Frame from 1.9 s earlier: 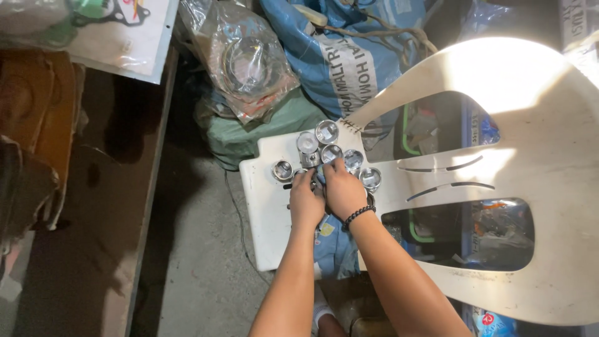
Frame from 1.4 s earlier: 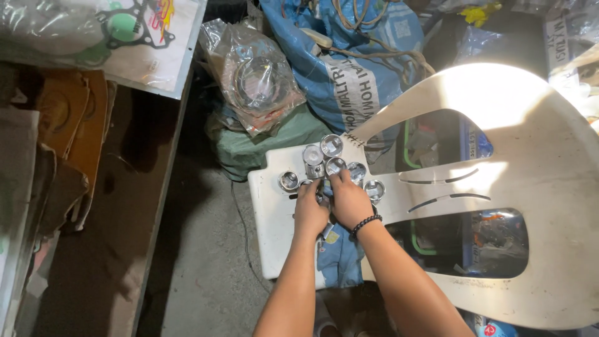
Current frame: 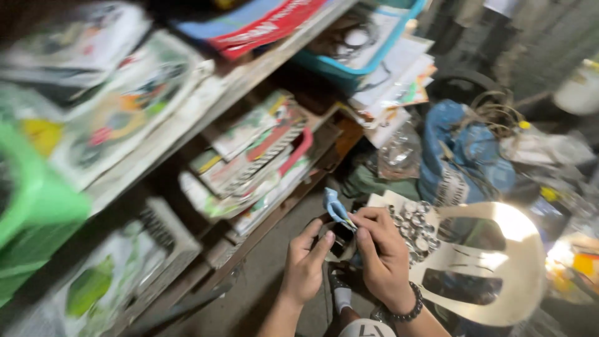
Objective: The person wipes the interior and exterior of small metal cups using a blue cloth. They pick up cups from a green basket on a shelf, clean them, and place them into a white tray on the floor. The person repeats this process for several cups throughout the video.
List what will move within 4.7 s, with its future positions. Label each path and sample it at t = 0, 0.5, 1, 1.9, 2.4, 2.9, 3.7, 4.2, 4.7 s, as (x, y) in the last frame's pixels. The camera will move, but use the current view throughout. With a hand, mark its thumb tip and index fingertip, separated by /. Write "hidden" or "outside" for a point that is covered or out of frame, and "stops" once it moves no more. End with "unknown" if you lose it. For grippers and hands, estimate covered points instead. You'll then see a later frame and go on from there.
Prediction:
grimy metal piston cup: (339, 242) (234, 291) (179, 328) (194, 324) outside outside (180, 332) (218, 291) (224, 306)
blue cloth: (337, 210) (253, 282) (211, 336) (240, 316) (227, 319) (232, 313) (230, 325) (238, 309) (222, 318)
left hand: (330, 237)/(340, 225) (216, 296)/(223, 259) outside/(166, 292) (178, 329)/(192, 296) outside/(186, 334) outside/(194, 311) outside/(196, 313) (184, 308)/(198, 277) (213, 306)/(214, 295)
right hand: (358, 233)/(345, 218) (259, 265)/(244, 258) (214, 312)/(202, 305) (230, 266)/(221, 268) (219, 293)/(219, 292) (226, 292)/(239, 298) (241, 323)/(230, 332) (243, 318)/(240, 316) (227, 310)/(231, 317)

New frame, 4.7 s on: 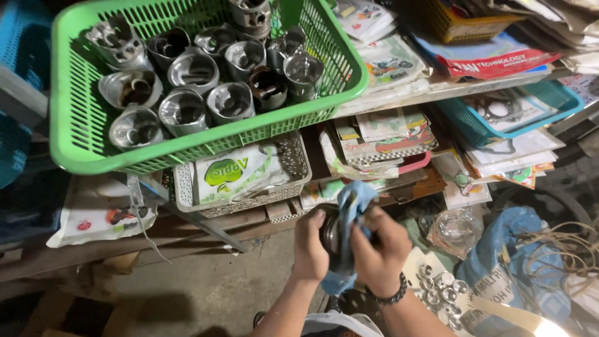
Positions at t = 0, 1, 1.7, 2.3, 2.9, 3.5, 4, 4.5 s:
grimy metal piston cup: (332, 230) (318, 230) (316, 228) (324, 224) (320, 227) (313, 211) (319, 217) (321, 223)
blue cloth: (349, 229) (335, 233) (330, 234) (338, 229) (328, 221) (337, 220) (345, 233) (359, 216)
left hand: (327, 225)/(327, 220) (318, 228)/(309, 213) (309, 214)/(324, 220) (308, 209)/(335, 200) (318, 210)/(326, 198) (299, 202)/(318, 179) (314, 212)/(321, 188) (316, 223)/(328, 206)
right hand: (353, 227)/(359, 231) (328, 253)/(336, 252) (324, 264)/(338, 267) (348, 232)/(346, 228) (334, 223)/(323, 204) (322, 238)/(322, 223) (324, 244)/(339, 240) (346, 227)/(352, 226)

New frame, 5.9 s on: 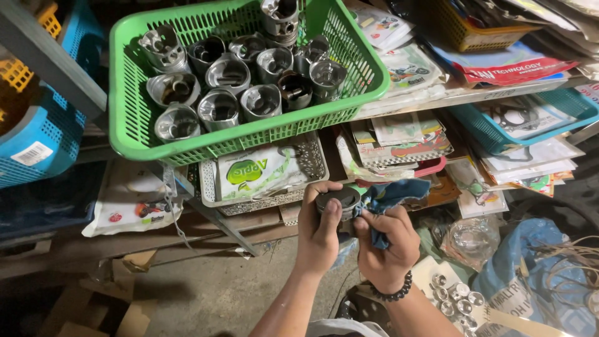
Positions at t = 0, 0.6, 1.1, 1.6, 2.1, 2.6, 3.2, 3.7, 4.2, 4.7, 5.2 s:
grimy metal piston cup: (339, 208) (343, 210) (344, 212) (330, 212) (323, 215) (327, 215) (327, 217) (324, 216) (326, 216) (312, 210) (326, 216)
blue cloth: (384, 203) (383, 200) (378, 201) (353, 213) (343, 217) (346, 211) (347, 218) (343, 219) (348, 226) (345, 241) (353, 201)
left hand: (336, 202)/(341, 190) (327, 203)/(343, 184) (350, 221)/(340, 179) (311, 202)/(332, 193) (308, 201)/(332, 195) (310, 198)/(334, 191) (312, 199)/(337, 199) (310, 199)/(336, 196) (314, 199)/(337, 196) (287, 208)/(314, 190) (313, 200)/(333, 193)
right hand: (360, 217)/(367, 222) (367, 210)/(369, 210) (381, 187)/(381, 189) (348, 228)/(347, 221) (352, 230)/(336, 218) (336, 230)/(331, 216) (349, 233)/(340, 227) (357, 227)/(342, 219) (359, 226)/(347, 217) (346, 242)/(348, 240) (340, 202)/(347, 205)

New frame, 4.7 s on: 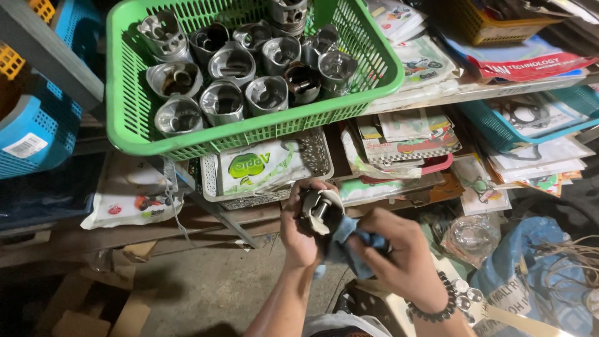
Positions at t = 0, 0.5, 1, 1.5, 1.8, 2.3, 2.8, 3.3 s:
grimy metal piston cup: (321, 212) (335, 218) (331, 215) (320, 193) (325, 189) (326, 197) (322, 200) (315, 200)
blue cloth: (354, 243) (363, 203) (356, 206) (366, 208) (352, 208) (365, 202) (353, 210) (349, 216)
left hand: (295, 209)/(323, 191) (321, 201)/(342, 193) (317, 198)/(337, 189) (296, 181)/(323, 173) (319, 190)/(318, 174) (319, 200)/(318, 171) (304, 195)/(324, 174) (295, 190)/(316, 171)
right hand: (355, 244)/(357, 243) (350, 203)/(358, 207) (345, 200)/(360, 213) (384, 200)/(390, 198) (341, 206)/(349, 207) (364, 190)/(379, 204) (349, 219)/(351, 216) (347, 224)/(347, 211)

